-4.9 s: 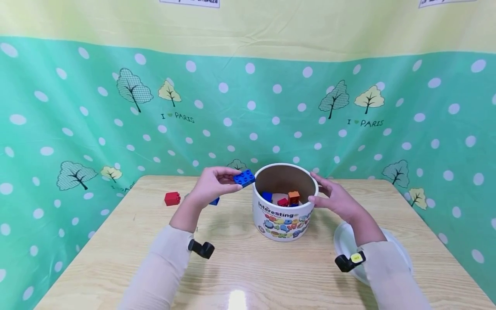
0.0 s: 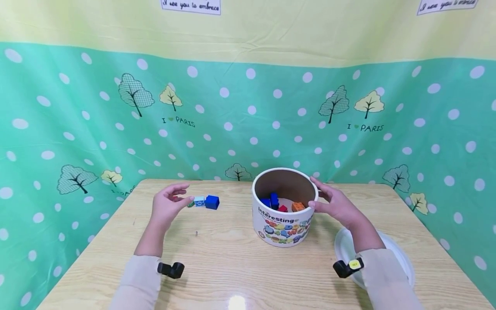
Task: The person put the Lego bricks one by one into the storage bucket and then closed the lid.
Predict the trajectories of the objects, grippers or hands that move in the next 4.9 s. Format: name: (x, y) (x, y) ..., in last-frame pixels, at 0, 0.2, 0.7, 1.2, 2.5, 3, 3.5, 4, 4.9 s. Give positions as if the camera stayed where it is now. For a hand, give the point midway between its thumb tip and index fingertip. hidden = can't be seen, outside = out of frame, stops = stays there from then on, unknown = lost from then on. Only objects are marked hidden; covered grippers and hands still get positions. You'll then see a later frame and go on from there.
red Lego brick: (172, 202) (172, 202) (172, 202) (172, 202) (182, 200) (190, 202) (199, 201) (210, 195) (242, 182)
left hand: (186, 192) (179, 194) (161, 198) (165, 202) (174, 202) (182, 204) (193, 203) (204, 197) (237, 182)

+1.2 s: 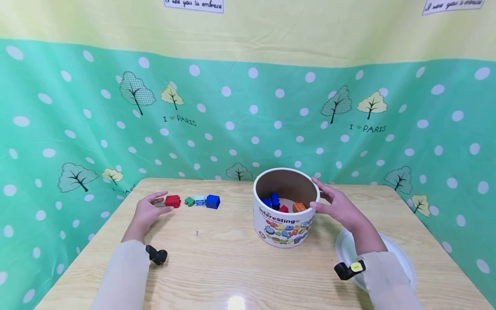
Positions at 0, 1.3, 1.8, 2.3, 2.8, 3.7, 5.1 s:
red Lego brick: (173, 201) (183, 200) (191, 202) (200, 201) (211, 196) (244, 183) (286, 198)
left hand: (165, 201) (175, 201) (183, 203) (193, 202) (205, 197) (239, 182) (277, 174)

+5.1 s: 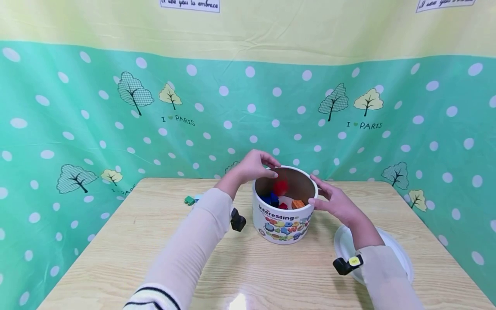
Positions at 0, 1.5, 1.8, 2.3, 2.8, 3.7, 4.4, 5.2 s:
small green Lego brick: (189, 201) (189, 201) (189, 201) (189, 201) (189, 201) (190, 202) (190, 201) (209, 200)
left hand: (276, 172) (227, 181) (216, 186) (201, 193) (190, 198) (189, 202) (188, 203) (208, 202)

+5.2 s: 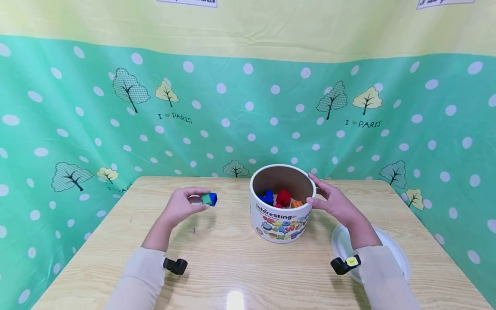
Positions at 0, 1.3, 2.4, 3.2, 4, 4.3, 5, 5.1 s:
small green Lego brick: (206, 199) (245, 189) (279, 168) hidden hidden hidden hidden hidden
left hand: (205, 201) (245, 191) (280, 170) (272, 165) (245, 170) (234, 172) (212, 181) (209, 182)

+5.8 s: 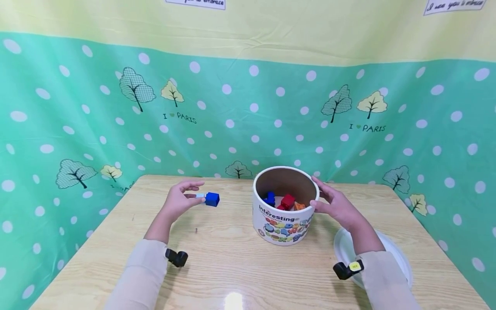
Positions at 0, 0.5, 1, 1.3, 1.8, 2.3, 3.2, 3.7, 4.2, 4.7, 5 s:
light blue printed Lego brick: (201, 197) (201, 197) (201, 200) (201, 202) (196, 204) (206, 202) (232, 193) (245, 188) (257, 179) (271, 172) (277, 171)
left hand: (200, 192) (196, 196) (198, 201) (199, 203) (194, 204) (204, 203) (230, 194) (244, 189) (257, 178) (271, 170) (276, 171)

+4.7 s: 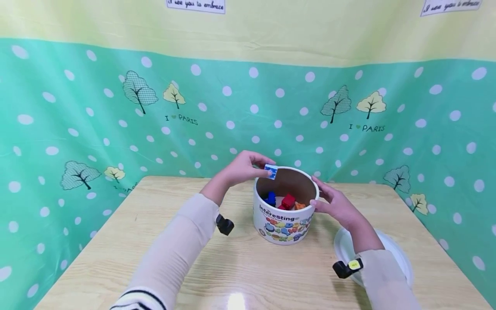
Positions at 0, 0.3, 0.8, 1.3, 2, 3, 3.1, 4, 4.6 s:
light blue printed Lego brick: (270, 171) (276, 170) (281, 168) (276, 199) hidden hidden hidden hidden hidden
left hand: (271, 170) (276, 170) (279, 168) (276, 167) (247, 172) (212, 188) (209, 189) (208, 197) (208, 200)

